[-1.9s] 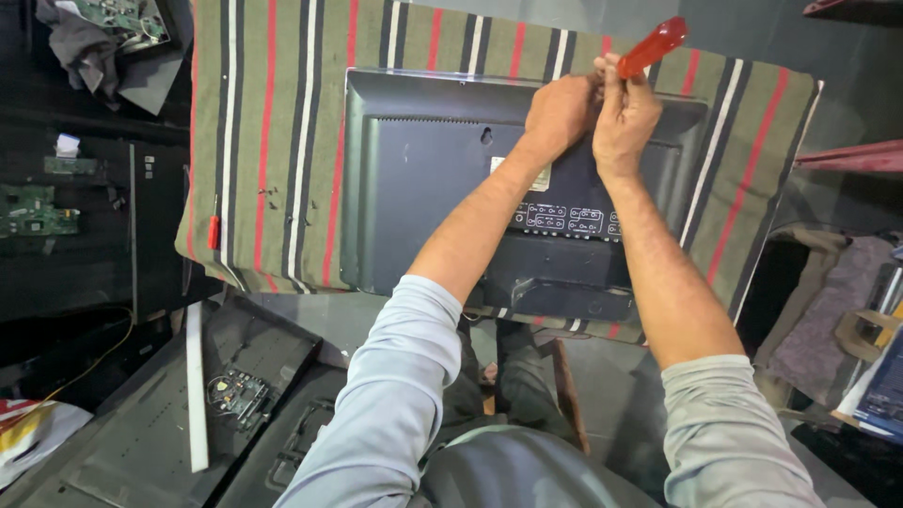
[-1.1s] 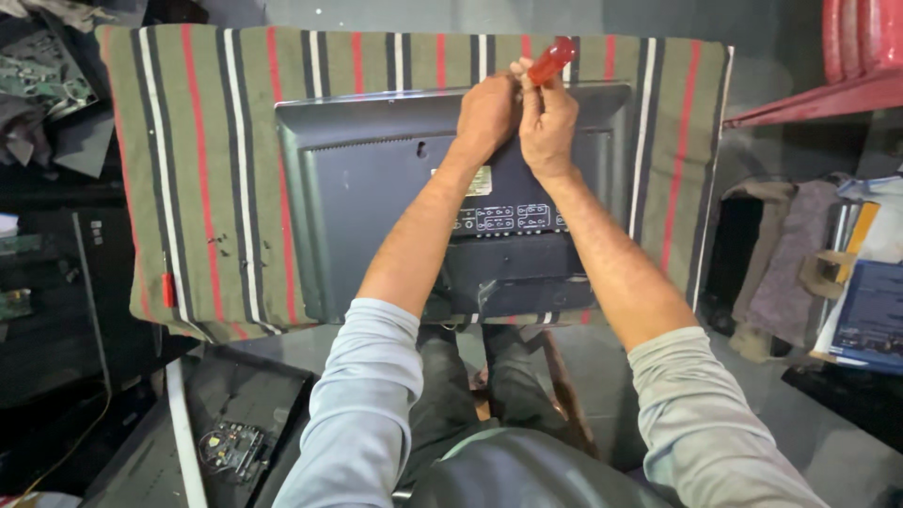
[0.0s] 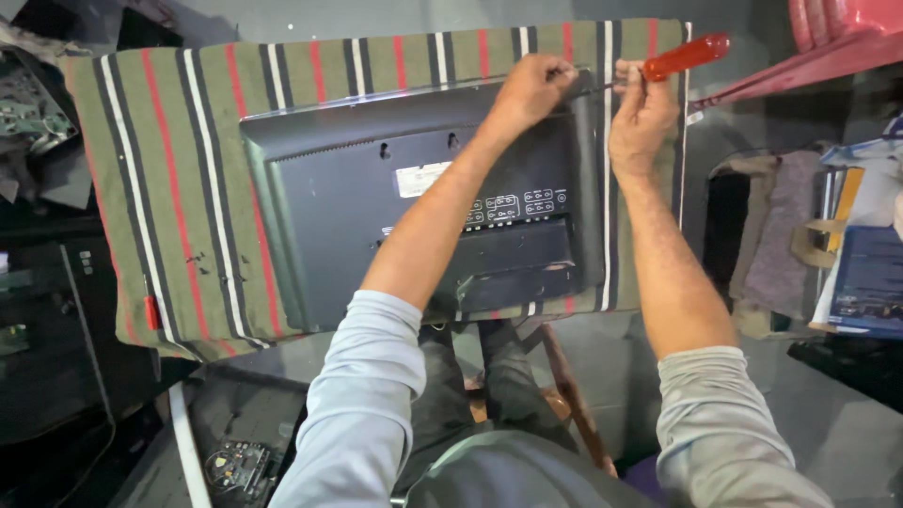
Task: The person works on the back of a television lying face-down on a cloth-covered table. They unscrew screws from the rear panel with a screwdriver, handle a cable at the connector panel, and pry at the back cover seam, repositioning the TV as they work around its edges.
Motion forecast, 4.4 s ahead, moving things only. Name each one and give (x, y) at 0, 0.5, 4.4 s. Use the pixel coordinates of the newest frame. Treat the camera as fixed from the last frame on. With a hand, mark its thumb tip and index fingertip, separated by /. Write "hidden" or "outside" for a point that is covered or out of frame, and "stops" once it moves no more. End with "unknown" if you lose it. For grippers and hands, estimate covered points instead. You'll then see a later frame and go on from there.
large red-handled screwdriver: (659, 68) (633, 75) hidden
left hand: (578, 68)/(580, 65) (590, 92)/(594, 84) (615, 67)/(620, 62)
right hand: (636, 69)/(628, 64) (612, 78)/(609, 69) (603, 63)/(618, 68)

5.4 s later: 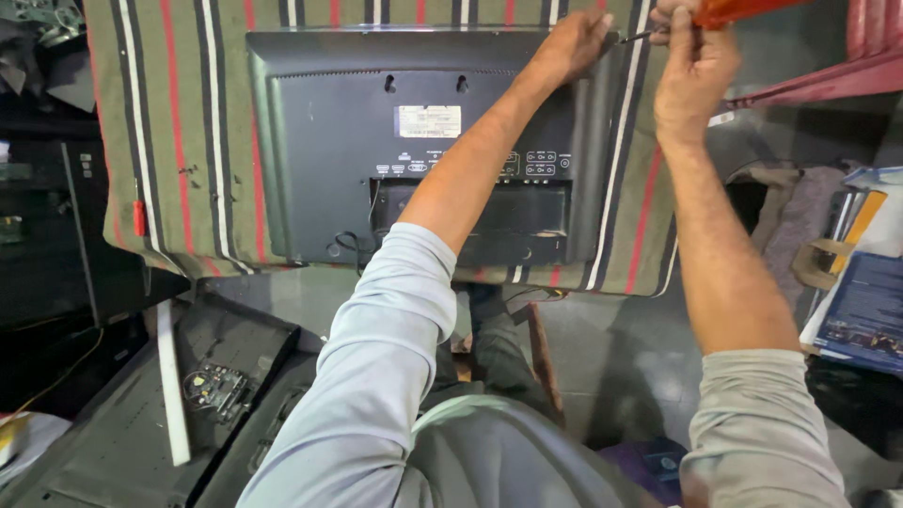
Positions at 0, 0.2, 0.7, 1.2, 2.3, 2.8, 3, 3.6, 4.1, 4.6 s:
large red-handled screwdriver: (713, 11) (705, 1) (540, 29) (417, 38) (375, 58) (367, 58) (361, 54) (392, 39) (389, 53) (388, 54)
small dark screw: (619, 38) (597, 39) hidden hidden hidden hidden hidden hidden hidden hidden
left hand: outside/(621, 17) (605, 8)/(614, 36) (388, 90)/(399, 93) (226, 157)/(229, 152) (225, 122)/(227, 117) (227, 120)/(225, 117) (209, 114)/(207, 109) (418, 46)/outside (411, 62)/(406, 55) (409, 66)/(409, 48)
right hand: (682, 8)/(672, 4) (663, 4)/outside (519, 30)/outside (408, 37)/outside (379, 48)/(381, 3) (367, 38)/(382, 1) (357, 17)/outside (347, 6)/outside (361, 55)/(396, 34) (355, 49)/(367, 33)

